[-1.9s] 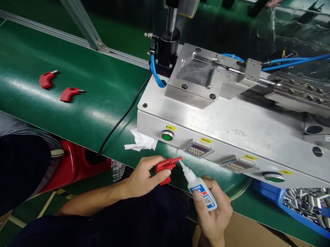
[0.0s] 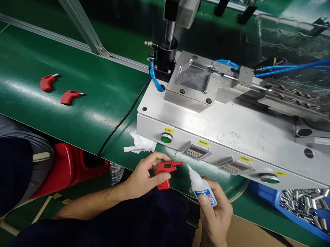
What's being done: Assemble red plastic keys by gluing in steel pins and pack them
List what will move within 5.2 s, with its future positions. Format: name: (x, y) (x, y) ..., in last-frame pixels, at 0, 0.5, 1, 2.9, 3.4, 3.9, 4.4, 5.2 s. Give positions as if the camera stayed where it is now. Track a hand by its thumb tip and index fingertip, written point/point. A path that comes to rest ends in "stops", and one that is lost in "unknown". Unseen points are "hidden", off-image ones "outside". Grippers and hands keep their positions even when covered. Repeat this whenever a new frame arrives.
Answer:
white glue bottle: (202, 189) (192, 173) (201, 176) (196, 180) (196, 180) (196, 180) (196, 180) (205, 187)
red plastic key: (166, 172) (190, 94) (220, 66) (189, 80) stops
red plastic key: hidden outside outside outside (295, 199) outside (176, 184) (171, 177)
left hand: (172, 173)/(169, 162) (201, 100)/(209, 86) (232, 51)/(224, 63) unknown
right hand: (200, 188)/(195, 186) (193, 176)/(191, 169) (202, 178)/(200, 168) outside/(316, 210) (304, 195)/(294, 192) outside (200, 200)/(200, 194) (212, 191)/(203, 179)

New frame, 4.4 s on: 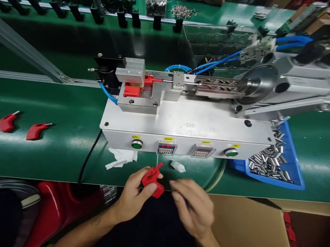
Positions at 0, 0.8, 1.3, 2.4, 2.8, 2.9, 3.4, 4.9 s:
white glue bottle: (178, 167) (183, 174) (193, 171) (192, 173) (192, 173) (193, 173) (192, 172) (188, 178)
red plastic key: (153, 180) (146, 175) (148, 178) (149, 176) (149, 177) (149, 176) (150, 177) hidden
left hand: (157, 181)/(162, 177) (149, 174)/(156, 175) (151, 176)/(158, 179) stops
right hand: (175, 186)/(171, 181) (182, 175)/(178, 168) (186, 169)/(187, 166) (183, 172)/(186, 166) (182, 172)/(185, 166) (184, 172)/(187, 167) (184, 172)/(186, 166) (269, 164)/(259, 158)

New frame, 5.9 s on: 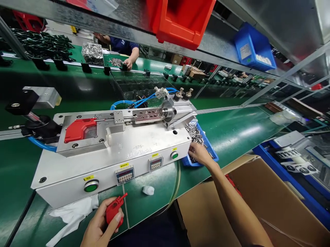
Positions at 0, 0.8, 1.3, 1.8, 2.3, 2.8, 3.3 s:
red plastic key: (78, 129) (78, 129) (78, 129) (76, 120) (108, 127) (133, 140) (133, 140)
red plastic key: (115, 211) (110, 210) (103, 205) (103, 205) (100, 211) (92, 115) (74, 121)
steel pin: hidden (190, 138) (101, 108) hidden hidden hidden hidden
left hand: (120, 206)/(118, 198) (117, 202)/(115, 195) (106, 203)/(106, 196) (107, 202)/(107, 195) (103, 206)/(106, 194) (80, 112)/(81, 116) (74, 164)/(83, 159)
right hand: (187, 149)/(187, 151) (193, 139)/(193, 137) (104, 105)/(100, 108) (91, 111)/(86, 115) (114, 117)/(112, 121) (155, 146)/(150, 141) (172, 153)/(170, 149)

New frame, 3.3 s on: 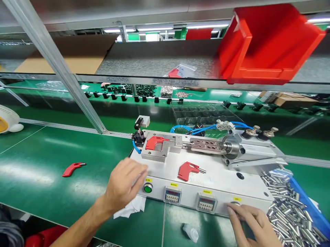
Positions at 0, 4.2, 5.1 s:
red plastic key: hidden outside (159, 224)
left hand: (146, 171)/(151, 170) outside (159, 231)/(159, 211)
right hand: (231, 208)/(229, 201) outside (180, 233)/(178, 220)

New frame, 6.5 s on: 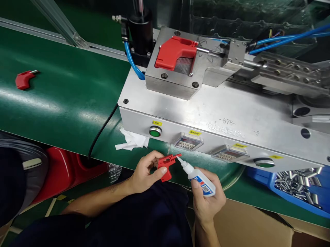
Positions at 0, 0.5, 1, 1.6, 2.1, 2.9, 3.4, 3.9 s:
white glue bottle: (201, 181) (202, 182) (204, 182) (204, 184) (203, 184) (215, 191) (218, 190) (218, 190)
right hand: (192, 174)/(193, 168) (194, 176)/(194, 169) (194, 176)/(195, 169) (196, 179)/(196, 170) (195, 179)/(195, 171) (209, 197)/(216, 183) (308, 181)/(293, 174) outside

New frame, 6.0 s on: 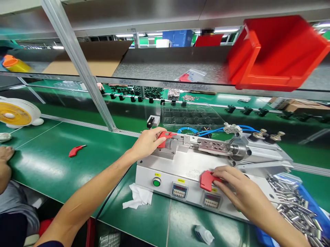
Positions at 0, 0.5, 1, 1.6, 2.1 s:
left hand: (163, 136)/(166, 133) (166, 138)/(164, 139) (161, 144)/(165, 144) (157, 183)/(159, 183) (161, 186)/(164, 187)
right hand: (216, 177)/(210, 176) (217, 177)/(211, 176) (226, 178)/(221, 172) (240, 207)/(241, 206) (237, 208)/(240, 204)

